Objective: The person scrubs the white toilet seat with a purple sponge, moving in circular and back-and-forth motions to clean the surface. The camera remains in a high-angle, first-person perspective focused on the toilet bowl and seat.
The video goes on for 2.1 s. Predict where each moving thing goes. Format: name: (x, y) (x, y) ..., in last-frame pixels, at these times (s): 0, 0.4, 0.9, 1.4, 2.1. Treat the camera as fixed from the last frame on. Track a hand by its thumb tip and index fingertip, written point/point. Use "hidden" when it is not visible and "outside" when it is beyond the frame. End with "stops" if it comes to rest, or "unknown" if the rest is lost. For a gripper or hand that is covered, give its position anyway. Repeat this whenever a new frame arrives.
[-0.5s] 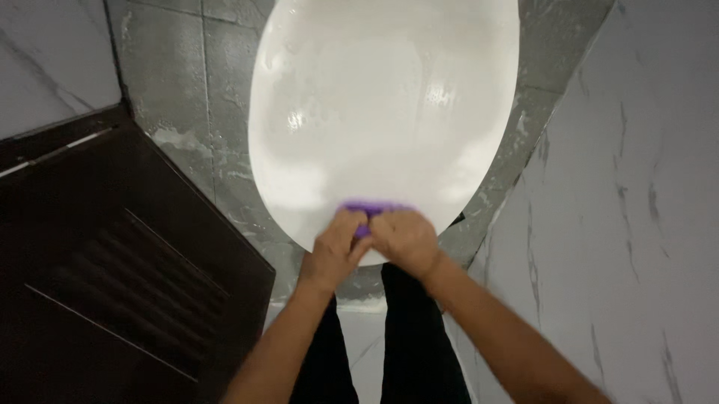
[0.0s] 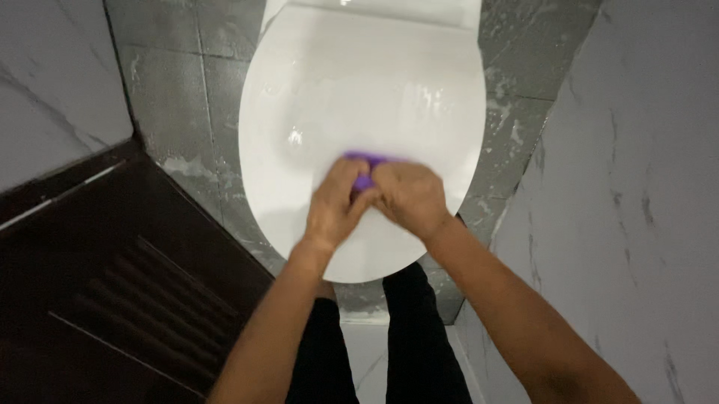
purple sponge: (367, 168) (367, 54) (370, 115) (364, 172) (333, 229)
left hand: (378, 189)/(367, 170) (382, 74)/(369, 57) (387, 135)/(372, 114) (374, 192)/(362, 173) (338, 252)/(328, 235)
right hand: (368, 182)/(386, 184) (362, 82)/(387, 68) (365, 132)/(394, 128) (363, 184)/(382, 186) (332, 243)/(346, 244)

